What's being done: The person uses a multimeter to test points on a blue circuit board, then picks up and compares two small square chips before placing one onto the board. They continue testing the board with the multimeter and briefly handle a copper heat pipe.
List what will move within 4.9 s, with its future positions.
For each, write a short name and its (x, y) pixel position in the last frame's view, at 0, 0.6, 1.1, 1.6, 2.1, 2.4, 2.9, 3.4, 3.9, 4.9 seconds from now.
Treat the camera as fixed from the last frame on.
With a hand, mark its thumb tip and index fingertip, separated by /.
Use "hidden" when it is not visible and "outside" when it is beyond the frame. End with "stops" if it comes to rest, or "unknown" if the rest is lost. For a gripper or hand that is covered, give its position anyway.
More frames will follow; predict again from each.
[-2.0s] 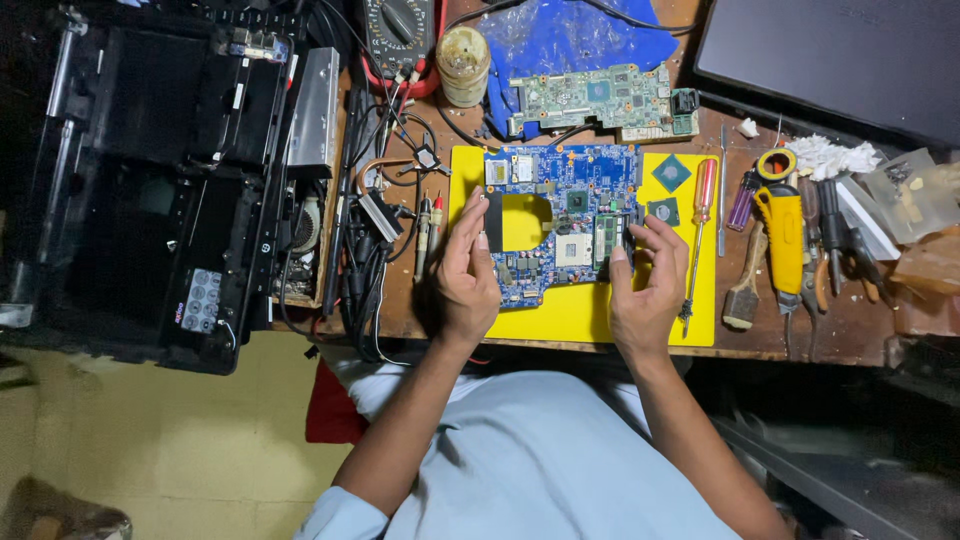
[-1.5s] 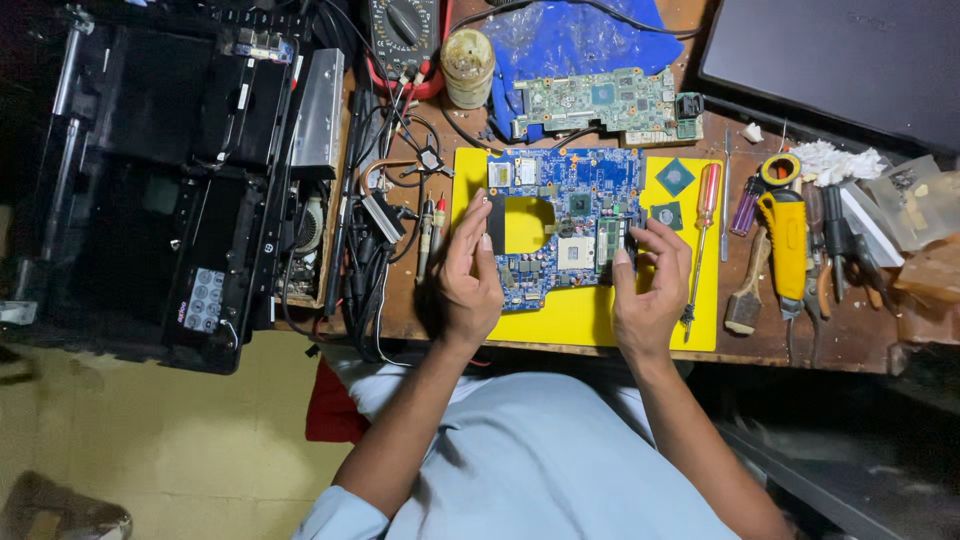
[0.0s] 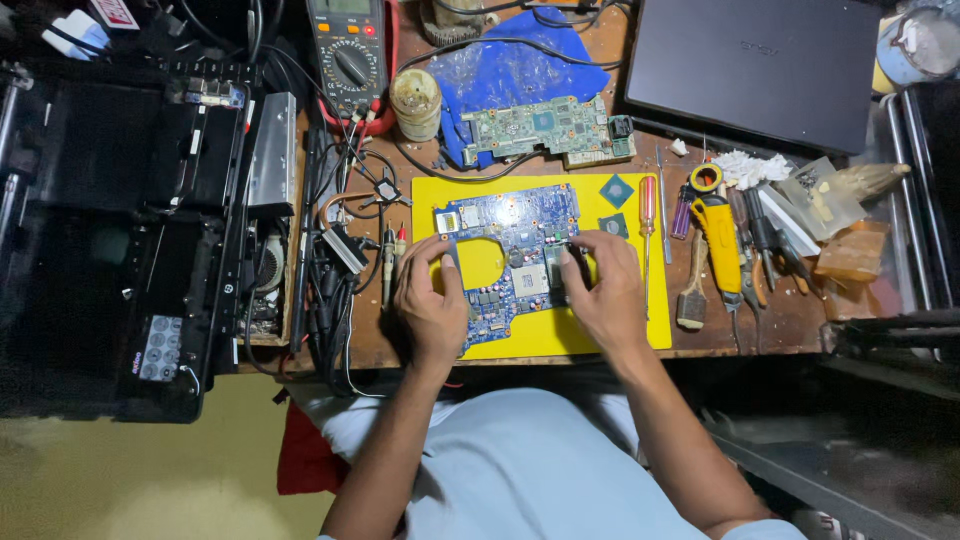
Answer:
small square processor chip: (614, 226) (615, 225) (622, 233) (599, 244) (601, 255) (603, 260) (594, 259) (593, 244) stops
left hand: (440, 262)/(450, 248) (439, 252)/(462, 274) (440, 254)/(461, 271) (446, 258)/(459, 252) stops
right hand: (569, 256)/(573, 243) (595, 254)/(601, 239) (604, 238)/(614, 223) (624, 252)/(584, 251) (628, 258)/(580, 251) (630, 258)/(580, 234) (604, 273)/(580, 232) (606, 245)/(606, 233) stops

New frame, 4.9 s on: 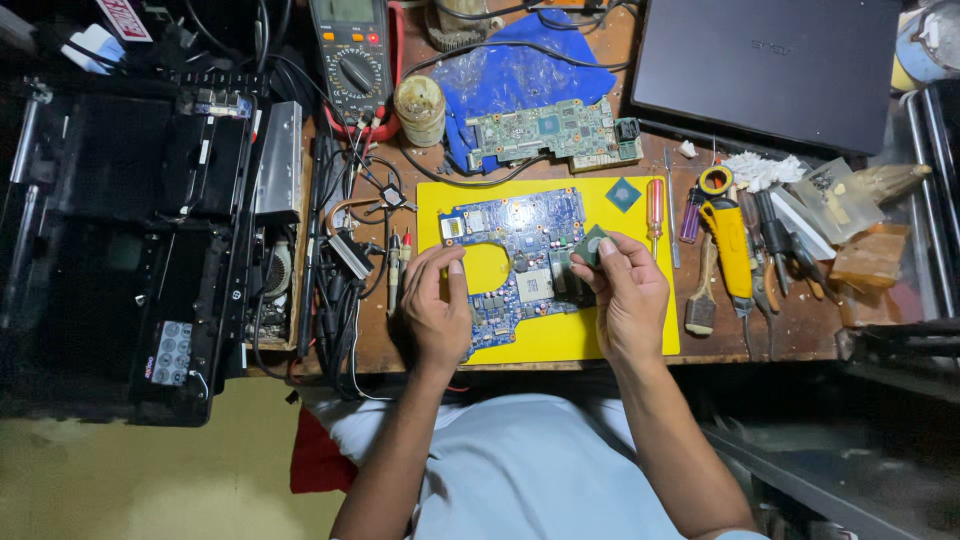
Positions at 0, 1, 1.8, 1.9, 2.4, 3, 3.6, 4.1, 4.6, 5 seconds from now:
small square processor chip: (595, 246) (591, 247) (612, 228) (623, 226) (611, 236) stops
teal square processor chip: (622, 193) (622, 193) (622, 193) (622, 193) (623, 195) (635, 223) (603, 257) (584, 264) stops
left hand: (450, 265)/(464, 255) (450, 265)/(464, 255) (450, 266)/(463, 257) (449, 268)/(463, 257) (461, 265)/(472, 278) (456, 263)/(469, 278) (457, 262)/(469, 275) (456, 264)/(463, 260) stops
right hand: (609, 247)/(607, 236) (596, 255)/(602, 241) (606, 248)/(621, 231) (618, 246)/(634, 227) (618, 207)/(629, 192) (651, 234)/(640, 224) (626, 264)/(591, 245) (610, 270)/(581, 244) stops

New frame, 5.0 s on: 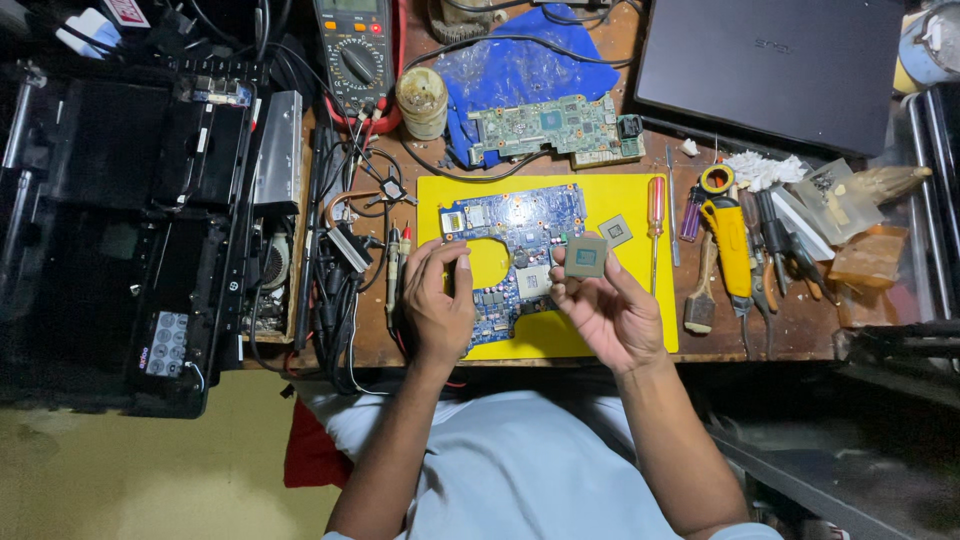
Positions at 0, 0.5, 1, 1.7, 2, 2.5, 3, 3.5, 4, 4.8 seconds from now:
teal square processor chip: (585, 256) (584, 256) (582, 257) (592, 245) (585, 245) (570, 259) (568, 257) (543, 269) (536, 281) (530, 284)
left hand: (459, 259)/(466, 254) (459, 259)/(467, 255) (459, 259)/(467, 255) (460, 260)/(468, 255) (459, 259)/(467, 253) (458, 259)/(467, 254) (459, 259)/(467, 254) (460, 260)/(468, 255) (494, 273)/(494, 262) (513, 290)/(513, 273)
right hand: (611, 263)/(582, 233) (608, 262)/(590, 229) (608, 262)/(590, 229) (619, 252)/(604, 220) (612, 255)/(602, 225) (602, 257)/(590, 242) (575, 274)/(577, 234) (550, 288)/(552, 243) (554, 294)/(540, 258) (536, 297)/(532, 284)

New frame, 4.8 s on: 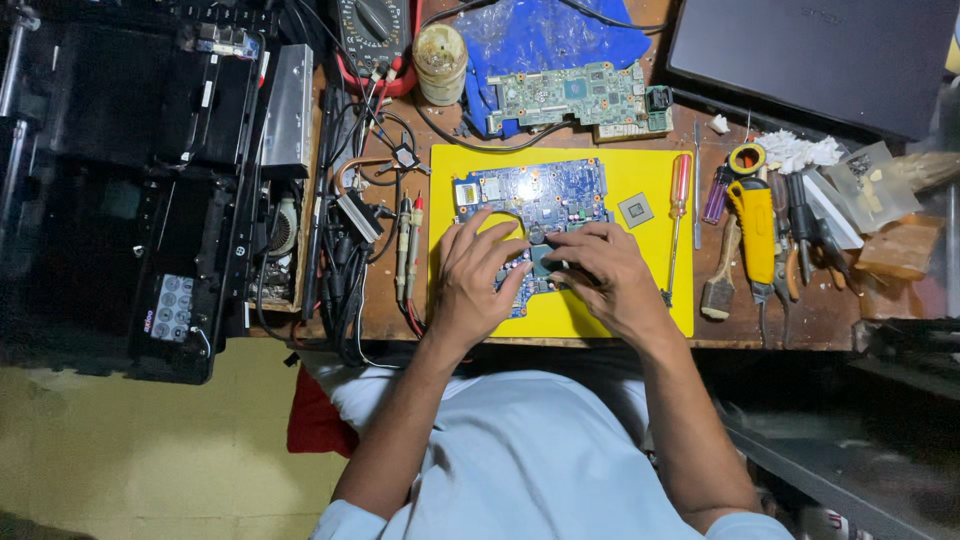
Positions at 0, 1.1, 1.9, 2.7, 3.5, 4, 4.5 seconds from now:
left hand: (526, 265)/(527, 248) (509, 275)/(537, 270) (513, 276)/(541, 274) (523, 286)/(544, 278) (535, 303)/(549, 268) (674, 271)/(663, 265) (679, 246)/(675, 243)
right hand: (551, 273)/(547, 260) (561, 279)/(548, 264) (568, 288)/(553, 271) (554, 287)/(550, 272) (567, 278)/(558, 261) (713, 212)/(719, 209) (691, 209)/(695, 216)

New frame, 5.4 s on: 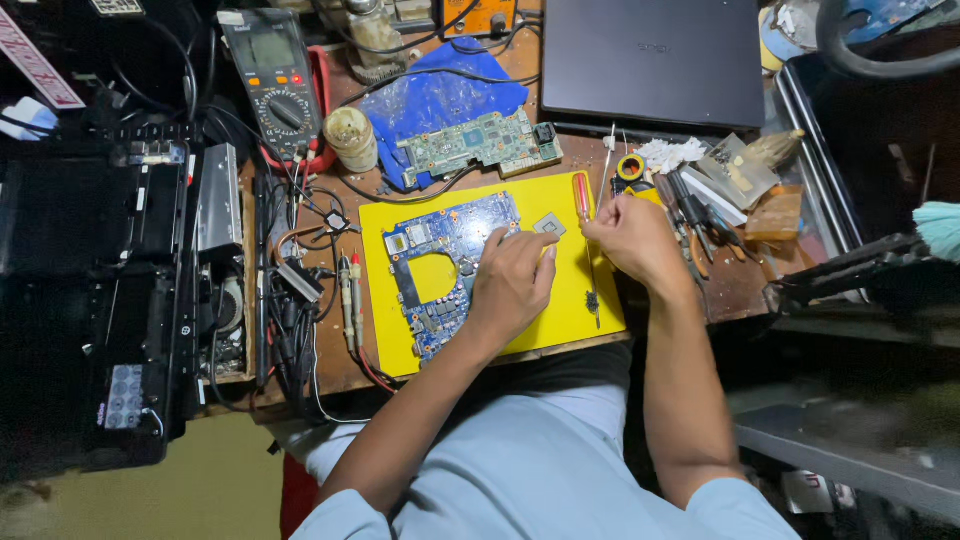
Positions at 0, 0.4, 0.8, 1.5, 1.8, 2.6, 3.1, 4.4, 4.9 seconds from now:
thin flat metal tool: (605, 172) (570, 235) (576, 249) (548, 262) (542, 256) (534, 294) (527, 295) (529, 283) (508, 304)
left hand: (553, 251)/(559, 243) (515, 279)/(520, 264) (479, 302)/(480, 289) (486, 295)/(483, 282) (485, 295)/(483, 282) (485, 293)/(483, 280) (485, 294)/(482, 283) (481, 298)/(479, 280) (475, 298)/(477, 281)
right hand: (594, 236)/(603, 245) (531, 279)/(525, 271) (540, 270)/(533, 261) (516, 281)/(516, 274) (511, 281)/(510, 273) (501, 292)/(508, 293) (501, 285)/(501, 293) (505, 274)/(514, 285) (497, 280)/(504, 290)

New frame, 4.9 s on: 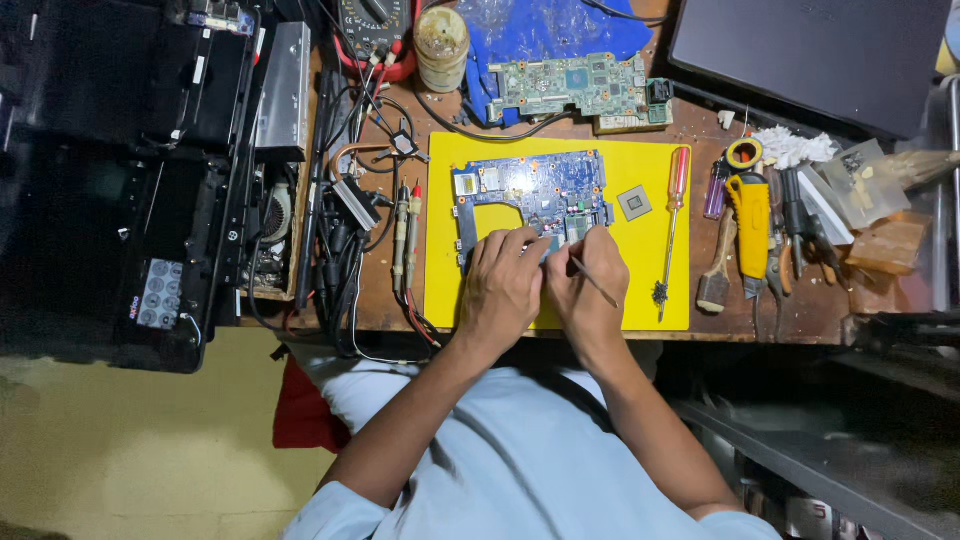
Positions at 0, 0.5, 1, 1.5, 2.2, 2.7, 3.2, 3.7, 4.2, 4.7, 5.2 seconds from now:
thin flat metal tool: (591, 279) (693, 256) (696, 213) (698, 232) stops
red-tipped multimeter probe: (413, 231) (413, 231) (413, 231) (413, 231) (413, 233) (522, 285) (558, 297) (609, 295) (580, 299) (566, 303) (565, 306)
black-tipped multimeter probe: (401, 231) (401, 231) (401, 231) (401, 231) (397, 225) (509, 294) (528, 274) (462, 252) (472, 290) stops
left hand: (540, 261)/(546, 242) (544, 257)/(545, 244) (463, 222)/(455, 197) (473, 218)/(457, 198) (415, 249)/(402, 238) (520, 306)/(507, 272) (518, 303)/(532, 279) (473, 283)/(467, 242) (471, 288)/(487, 277) stops
right hand: (567, 246)/(573, 259) (613, 233)/(620, 259) (691, 228)/(698, 250) (610, 236)/(614, 229) (559, 256)/(557, 247) (536, 278)/(516, 263) (550, 269)/(568, 261) (574, 266)/(550, 266) (552, 286)/(547, 279) (539, 289)/(535, 281) (539, 290)/(534, 281)

